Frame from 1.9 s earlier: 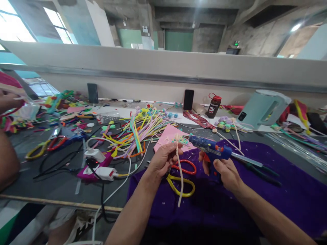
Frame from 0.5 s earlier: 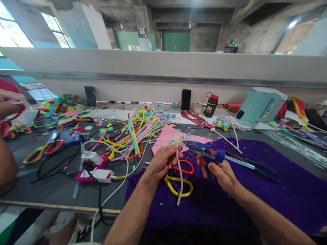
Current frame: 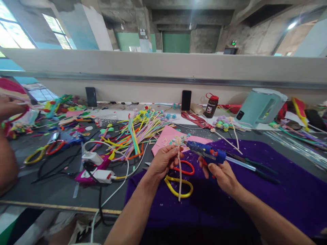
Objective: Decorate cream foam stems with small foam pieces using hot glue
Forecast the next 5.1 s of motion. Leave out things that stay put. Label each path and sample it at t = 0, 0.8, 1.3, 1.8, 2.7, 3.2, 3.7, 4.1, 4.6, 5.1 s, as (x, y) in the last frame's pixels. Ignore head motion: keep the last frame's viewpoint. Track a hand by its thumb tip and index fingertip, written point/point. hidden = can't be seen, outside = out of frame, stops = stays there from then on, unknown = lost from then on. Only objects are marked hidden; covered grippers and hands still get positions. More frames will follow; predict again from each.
cream foam stem with knotted top: (180, 168) (179, 169) (178, 169) (177, 169) (177, 169) (177, 170) (175, 170) (172, 168) (159, 159) (153, 158)
blue hot glue gun: (208, 154) (206, 157) (205, 156) (205, 157) (204, 157) (204, 157) (206, 157) (208, 156) (197, 154) (191, 158)
left hand: (179, 148)/(182, 150) (180, 149)/(182, 151) (180, 148)/(182, 151) (179, 148)/(181, 150) (179, 148)/(182, 150) (179, 148)/(182, 150) (179, 148)/(181, 150) (174, 145)/(176, 147) (155, 139)/(158, 138) (153, 139)/(154, 139)
right hand: (208, 165)/(208, 179) (204, 167)/(203, 175) (204, 167)/(205, 176) (204, 168)/(203, 174) (203, 167)/(205, 175) (203, 168)/(205, 175) (204, 167)/(204, 174) (205, 164)/(205, 164) (202, 162)/(202, 153) (189, 151)/(188, 152)

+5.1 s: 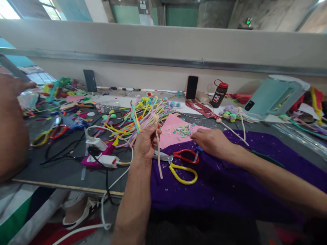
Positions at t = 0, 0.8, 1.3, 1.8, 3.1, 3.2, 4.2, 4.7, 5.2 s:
cream foam stem with knotted top: (158, 145) (158, 146) (172, 160) (182, 161) (184, 162) (184, 162) (187, 163) (189, 164) (187, 166)
small foam piece: hidden hidden (185, 133) (191, 137) (192, 138) stops
left hand: (158, 126)/(159, 126) (157, 126)/(160, 127) (179, 133)/(181, 136) (188, 138)/(190, 143) (189, 137)/(191, 140) (189, 138)/(191, 141) (192, 139)/(193, 145) (193, 139)/(193, 147) (194, 140)/(193, 147)
right hand: (195, 140)/(193, 141) (170, 135)/(170, 135) (189, 136)/(186, 132) (195, 139)/(192, 137) (196, 139)/(194, 138) (196, 139)/(195, 138) (196, 139)/(194, 139) (195, 140)/(195, 141) (196, 140)/(196, 145)

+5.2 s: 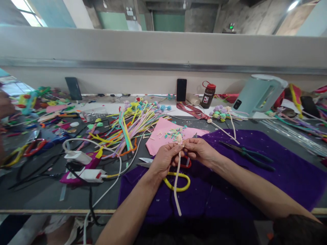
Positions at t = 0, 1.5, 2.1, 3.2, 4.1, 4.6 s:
cream foam stem with knotted top: (177, 174) (166, 179) (167, 179) (166, 179) (181, 165) (181, 165)
left hand: (183, 146)/(182, 153) (185, 153)/(187, 159) (186, 153)/(188, 160) (186, 153)/(187, 159) (175, 142)/(182, 142) (177, 144)/(179, 144)
right hand: (185, 145)/(185, 150) (191, 147)/(191, 149) (191, 148)/(191, 149) (192, 147)/(189, 149) (177, 148)/(180, 153) (177, 150)/(180, 155)

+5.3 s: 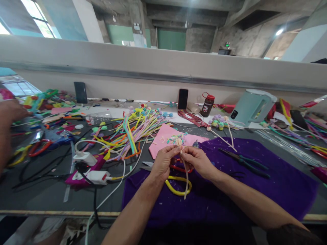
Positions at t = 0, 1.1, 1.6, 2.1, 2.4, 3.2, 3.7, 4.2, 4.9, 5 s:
cream foam stem with knotted top: (185, 168) (188, 169) (188, 169) (193, 178) (191, 175) (187, 174) (187, 175) (184, 176) (188, 174) (188, 174)
left hand: (181, 149)/(182, 151) (183, 150)/(186, 146) (185, 151)/(186, 148) (184, 150)/(186, 151) (184, 151)/(185, 155) (184, 151)/(183, 156) (185, 151)/(183, 157) (184, 151)/(182, 158) (185, 151)/(186, 158) (185, 151)/(185, 158)

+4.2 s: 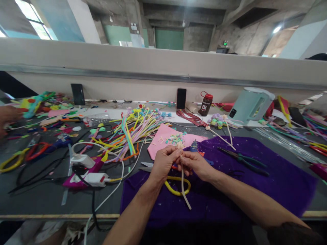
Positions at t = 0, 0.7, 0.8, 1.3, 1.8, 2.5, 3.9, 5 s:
cream foam stem with knotted top: (182, 176) (186, 174) (186, 174) (191, 176) (186, 172) (187, 172) (189, 175) (188, 175)
left hand: (182, 151)/(180, 158) (183, 152)/(184, 158) (182, 151)/(183, 158) (182, 151)/(183, 154) (184, 152)/(185, 153) (182, 151)/(183, 153) (180, 149)/(182, 154) (182, 153)/(182, 156)
right hand: (181, 160)/(178, 164) (184, 155)/(182, 161) (184, 156)/(182, 161) (187, 156)/(187, 162) (184, 156)/(180, 161) (183, 156)/(180, 162) (183, 156)/(180, 162) (189, 150)/(189, 147)

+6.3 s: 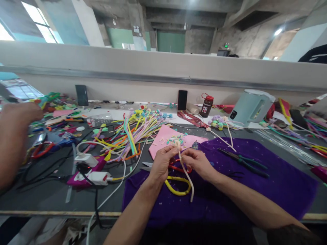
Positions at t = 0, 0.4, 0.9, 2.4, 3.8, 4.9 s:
cream foam stem with knotted top: (185, 171) (189, 173) (191, 175) (185, 171) (180, 172) (186, 166)
left hand: (179, 150)/(181, 151) (182, 151)/(183, 152) (183, 152)/(185, 151) (186, 155)/(185, 151) (177, 142)/(177, 144) (183, 142)/(184, 144)
right hand: (182, 156)/(183, 159) (182, 157)/(184, 161) (183, 157)/(183, 161) (183, 157)/(184, 161) (215, 160)/(213, 161) (205, 155)/(203, 150)

